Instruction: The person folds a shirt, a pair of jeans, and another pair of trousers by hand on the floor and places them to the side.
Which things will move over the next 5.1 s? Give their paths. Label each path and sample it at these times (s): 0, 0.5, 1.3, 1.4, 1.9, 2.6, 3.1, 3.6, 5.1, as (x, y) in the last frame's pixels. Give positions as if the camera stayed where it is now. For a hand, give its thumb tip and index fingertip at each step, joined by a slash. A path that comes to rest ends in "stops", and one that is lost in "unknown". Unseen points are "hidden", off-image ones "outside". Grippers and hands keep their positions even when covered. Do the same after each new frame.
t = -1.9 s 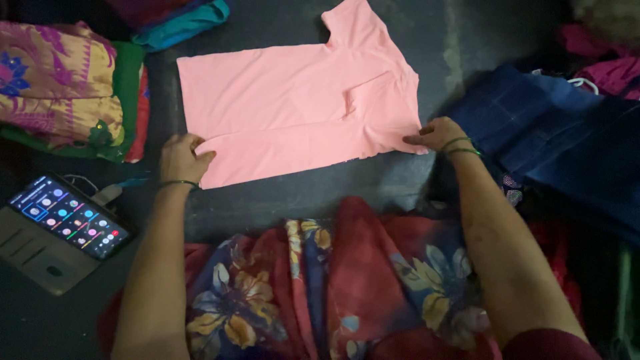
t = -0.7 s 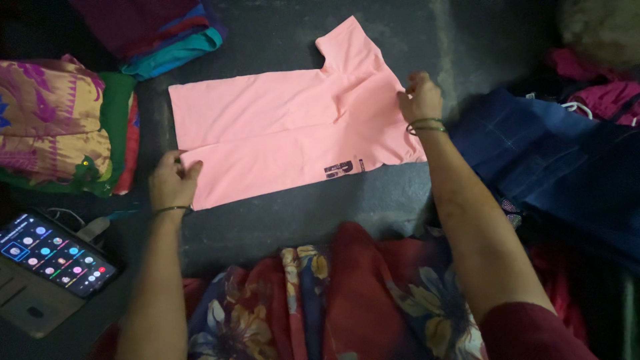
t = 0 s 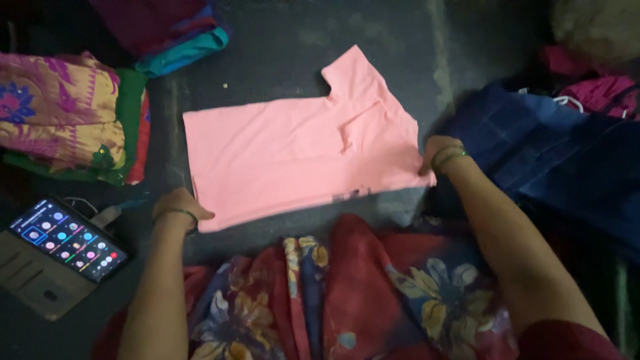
pink T-shirt: (308, 152) (317, 163) (313, 157) (308, 159) (315, 157) (317, 177) (316, 181) (316, 179) (344, 169)
left hand: (211, 218)/(186, 203) (236, 121)/(237, 100) (339, 163)/(345, 152) (338, 176)/(344, 165) (293, 133)/(303, 120) (234, 178)/(237, 174) (223, 197)/(229, 187) (233, 183)/(229, 165) (336, 167)/(317, 146)
right hand: (423, 172)/(436, 160) (379, 91)/(394, 73) (402, 148)/(403, 145) (406, 188)/(403, 181) (389, 112)/(392, 95) (412, 164)/(404, 147) (397, 163)/(398, 155) (397, 126)/(401, 114) (391, 165)/(418, 162)

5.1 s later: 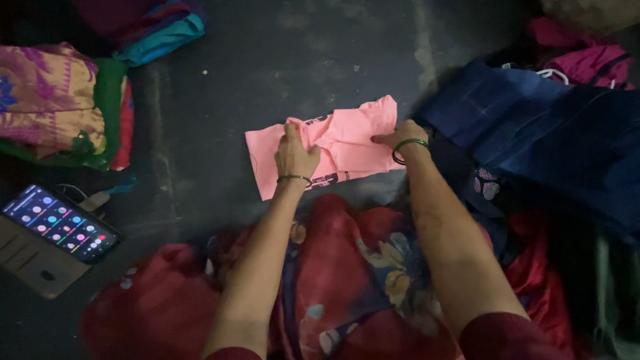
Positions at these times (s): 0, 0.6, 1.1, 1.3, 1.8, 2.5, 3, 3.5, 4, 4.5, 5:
pink T-shirt: (325, 146) (326, 144) (331, 145) (331, 143) (316, 149) (263, 163) (264, 162) (263, 163) (266, 152) (271, 160) (178, 178)
blue jeans: (540, 132) (540, 132) (540, 132) (540, 132) (540, 132) (540, 132) (540, 132) (540, 132) (540, 132) (540, 132) (569, 140)
left hand: (315, 143)/(295, 123) (332, 172)/(312, 144) (320, 156)/(313, 151) (335, 165)/(315, 137) (305, 141)/(298, 127) (283, 167)/(253, 150) (257, 164)/(252, 165) (278, 156)/(268, 139) (288, 158)/(258, 138) (279, 157)/(268, 152) (154, 185)/(142, 186)
right hand: (374, 140)/(401, 137) (371, 142)/(393, 135) (372, 145)/(392, 136) (372, 144)/(389, 138) (362, 135)/(378, 108) (319, 170)/(310, 141) (314, 177)/(310, 140) (298, 157)/(291, 129) (294, 172)/(283, 137) (302, 146)/(315, 136) (480, 97)/(524, 107)

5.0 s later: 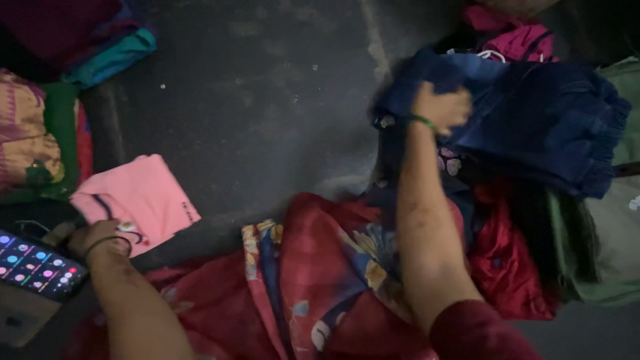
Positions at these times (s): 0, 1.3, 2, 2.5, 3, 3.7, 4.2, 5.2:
pink T-shirt: (138, 203) (124, 223) stops
blue jeans: (510, 115) (362, 137) (312, 138) (275, 109) (266, 111) (265, 118) (258, 117) (292, 112)
left hand: (116, 216)/(103, 218) (214, 168)/(206, 161) (140, 176)/(116, 163) (59, 174)/(76, 168) (146, 178)/(112, 172) (109, 174)/(85, 161) (156, 139)/(147, 137) (200, 176)/(176, 160)
right hand: (425, 86)/(465, 90) (468, 127)/(516, 121) (458, 121)/(470, 118) (476, 53)/(458, 59) (403, 99)/(428, 87) (416, 111)/(413, 110) (350, 90)/(351, 91) (542, 61)/(533, 59)

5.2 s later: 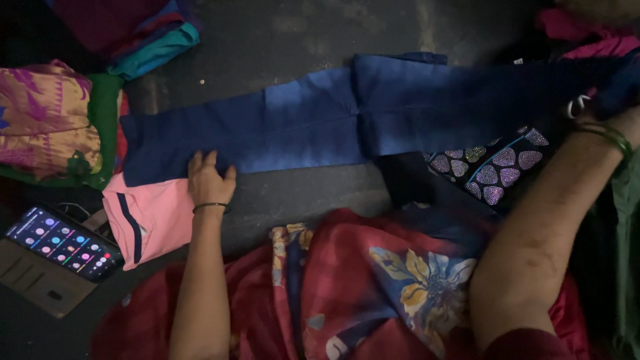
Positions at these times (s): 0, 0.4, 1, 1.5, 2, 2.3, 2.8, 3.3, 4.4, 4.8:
blue jeans: (330, 115) (306, 121) (307, 123) (331, 113) (330, 114) (333, 113) (302, 117) (296, 125) (310, 118) (297, 122)
left hand: (233, 169)/(212, 151) (217, 137)/(234, 129) (369, 131)/(380, 115) (343, 148)/(353, 116) (343, 150)/(356, 122) (338, 167)/(355, 151) (252, 120)/(279, 98) (165, 146)/(191, 142) (176, 149)/(148, 141) (136, 144)/(109, 128)
right hand: (632, 76)/(619, 72) (400, 99)/(398, 62) (417, 139)/(404, 124) (573, 110)/(578, 119) (569, 110)/(580, 112) (571, 104)/(579, 106) (393, 82)/(380, 70) (430, 119)/(452, 115) (450, 118)/(474, 120) (443, 122)/(462, 122)

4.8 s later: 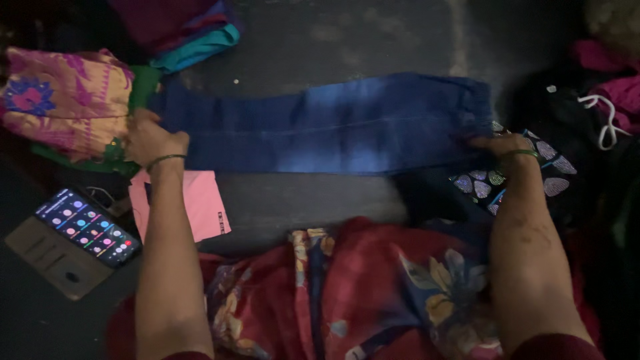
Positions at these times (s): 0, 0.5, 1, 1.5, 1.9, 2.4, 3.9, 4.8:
blue jeans: (330, 128) (364, 128) (362, 131) (365, 131) (355, 123) (348, 132) (311, 125) (297, 132)
left hand: (176, 136)/(154, 119) (329, 116)/(311, 77) (327, 151)/(312, 121) (349, 154)/(336, 128) (275, 135)/(251, 119) (296, 136)/(271, 120) (268, 125)/(269, 120) (286, 161)/(270, 157)
right hand: (472, 141)/(491, 142) (453, 154)/(466, 155) (449, 155)/(465, 149) (458, 141)/(469, 133) (420, 118)/(446, 83) (441, 150)/(446, 139) (322, 175)/(316, 128) (322, 184)/(314, 147)

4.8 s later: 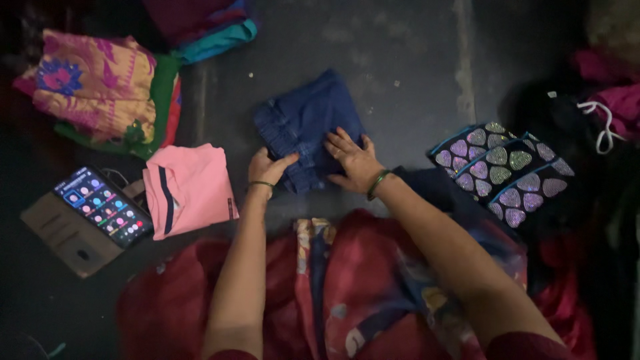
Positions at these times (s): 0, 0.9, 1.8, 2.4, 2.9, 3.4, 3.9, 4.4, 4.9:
pink T-shirt: (190, 188) (180, 192) (210, 142) (321, 137) hidden hidden hidden hidden outside
blue jeans: (310, 128) (313, 129) (351, 113) (382, 119) (314, 133) (313, 135) (311, 138) (288, 123) outside
left hand: (298, 155)/(282, 151) (236, 184)/(187, 172) (204, 144)/(196, 131) (331, 170)/(336, 152) (269, 142)/(294, 141) (293, 147)/(264, 141) (301, 154)/(296, 148) (279, 137)/(273, 120) outside
right hand: (332, 178)/(326, 143) (268, 183)/(281, 139) (414, 95)/(417, 78) (442, 94)/(439, 82) (300, 172)/(292, 142) (323, 160)/(335, 117) (323, 168)/(330, 126) (364, 149)/(376, 122) (348, 199)/(354, 181)

